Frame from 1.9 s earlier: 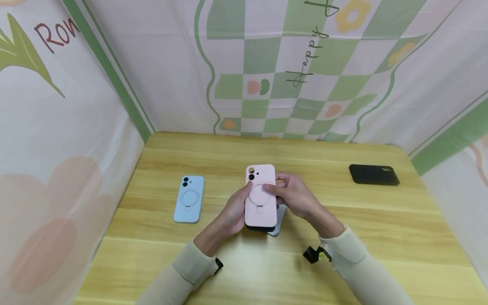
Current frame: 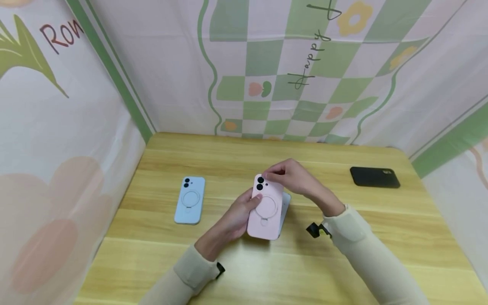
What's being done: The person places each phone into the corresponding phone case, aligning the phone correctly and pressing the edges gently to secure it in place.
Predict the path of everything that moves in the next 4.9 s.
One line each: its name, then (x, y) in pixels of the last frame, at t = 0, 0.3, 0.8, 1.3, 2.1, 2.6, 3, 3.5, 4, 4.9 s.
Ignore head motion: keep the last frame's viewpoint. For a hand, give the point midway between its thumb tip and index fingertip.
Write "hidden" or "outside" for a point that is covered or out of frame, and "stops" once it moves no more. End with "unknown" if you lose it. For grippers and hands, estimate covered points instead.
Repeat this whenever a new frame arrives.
pink phone case with ring stand: (265, 207) (267, 208) (265, 207) (263, 207) (265, 209) (263, 209) (264, 211) (259, 199) (252, 189) (253, 195)
left hand: (274, 190) (275, 191) (273, 191) (272, 191) (274, 193) (274, 195) (274, 201) (265, 189) (258, 180) (257, 185)
right hand: (274, 176) (275, 178) (277, 180) (282, 183) (286, 187) (284, 187) (283, 187) (280, 180) (273, 197) (276, 208)

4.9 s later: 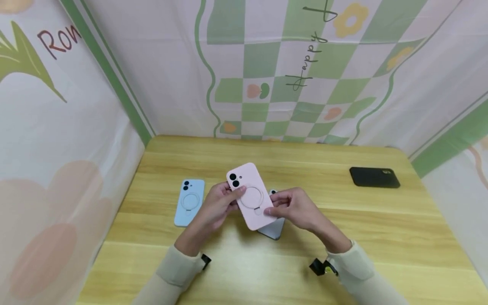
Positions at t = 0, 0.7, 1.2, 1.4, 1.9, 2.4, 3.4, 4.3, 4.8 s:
pink phone case with ring stand: (252, 197) (255, 215) (253, 208) (254, 206) (253, 201) (252, 201) (254, 202) (248, 192) (249, 194)
left hand: (256, 187) (259, 206) (257, 198) (257, 197) (254, 191) (253, 190) (254, 192) (247, 183) (247, 184)
right hand: (275, 210) (280, 224) (279, 207) (280, 203) (283, 197) (283, 196) (285, 195) (277, 207) (276, 210)

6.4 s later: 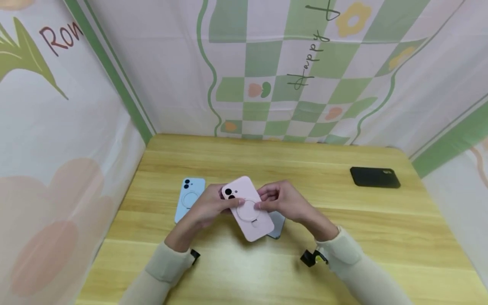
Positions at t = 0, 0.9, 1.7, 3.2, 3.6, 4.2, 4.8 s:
pink phone case with ring stand: (248, 208) (235, 205) (232, 206) stops
white phone: (277, 224) (277, 224) (277, 224) (277, 224) (277, 224) (270, 210) (274, 211)
black phone case: (375, 177) (375, 177) (375, 177) (375, 177) (371, 177) (365, 172) (367, 171)
left hand: (254, 199) (241, 202) (236, 206) (269, 195) (281, 204) (284, 214) (283, 219)
right hand: (265, 204) (254, 205) (251, 207) (361, 179) (384, 178) (376, 173) (376, 170)

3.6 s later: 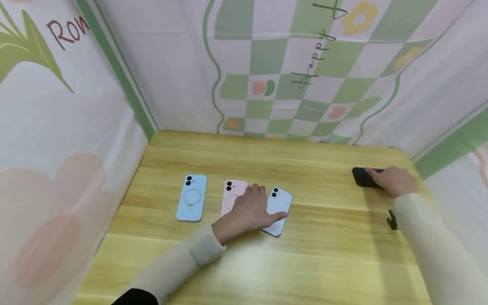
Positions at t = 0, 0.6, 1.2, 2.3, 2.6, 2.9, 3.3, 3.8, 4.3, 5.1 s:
white phone: (277, 210) (278, 207) (280, 208) (283, 212) (281, 212) (281, 208) (277, 197) (271, 192) (272, 192) (269, 205)
black phone case: (374, 177) (368, 172) (369, 171) (361, 168) (360, 168) (361, 168) (354, 164) (334, 161) (308, 171) (283, 179)
left hand: (283, 203) (285, 212) (285, 217) (287, 213) (290, 210) (290, 208) (287, 193) (279, 185) (277, 183) (278, 177)
right hand: (386, 178) (378, 173) (378, 170) (376, 172) (374, 172) (373, 173) (365, 169) (341, 160) (313, 166) (292, 174)

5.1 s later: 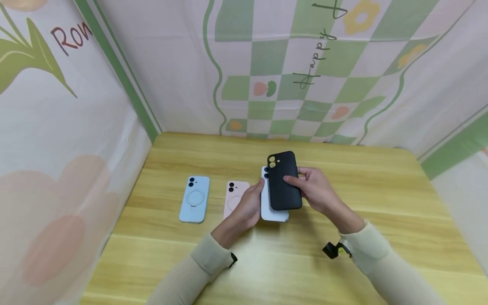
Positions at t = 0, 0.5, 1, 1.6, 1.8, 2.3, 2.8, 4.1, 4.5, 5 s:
white phone: (268, 208) (275, 217) hidden hidden hidden hidden hidden hidden hidden hidden
black phone case: (284, 180) (274, 187) (271, 190) (274, 196) (276, 199) (279, 203) (275, 200) (276, 199) stops
left hand: (280, 178) (280, 176) (280, 180) (285, 186) (288, 189) (292, 194) (287, 190) (289, 190) (290, 191) (286, 194)
right hand: (294, 175) (284, 181) (292, 178) (290, 163) (285, 167) (285, 172) (288, 174) (296, 176) stops

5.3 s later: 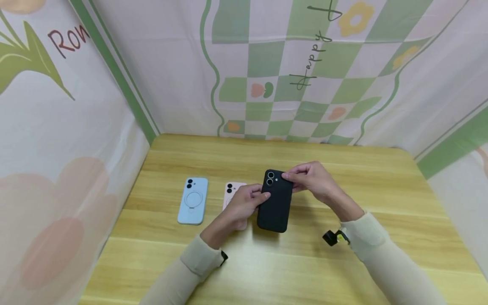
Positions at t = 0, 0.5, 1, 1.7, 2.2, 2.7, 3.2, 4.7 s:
black phone case: (275, 201) (269, 193) (269, 193) (266, 197) (262, 189) (265, 194) (267, 203) (264, 197)
left hand: (282, 193) (275, 185) (275, 185) (272, 184) (266, 177) (268, 182) (269, 188) (263, 183)
right hand: (293, 177) (290, 185) (289, 193) (285, 195) (283, 199) (284, 203) (288, 206) (296, 192)

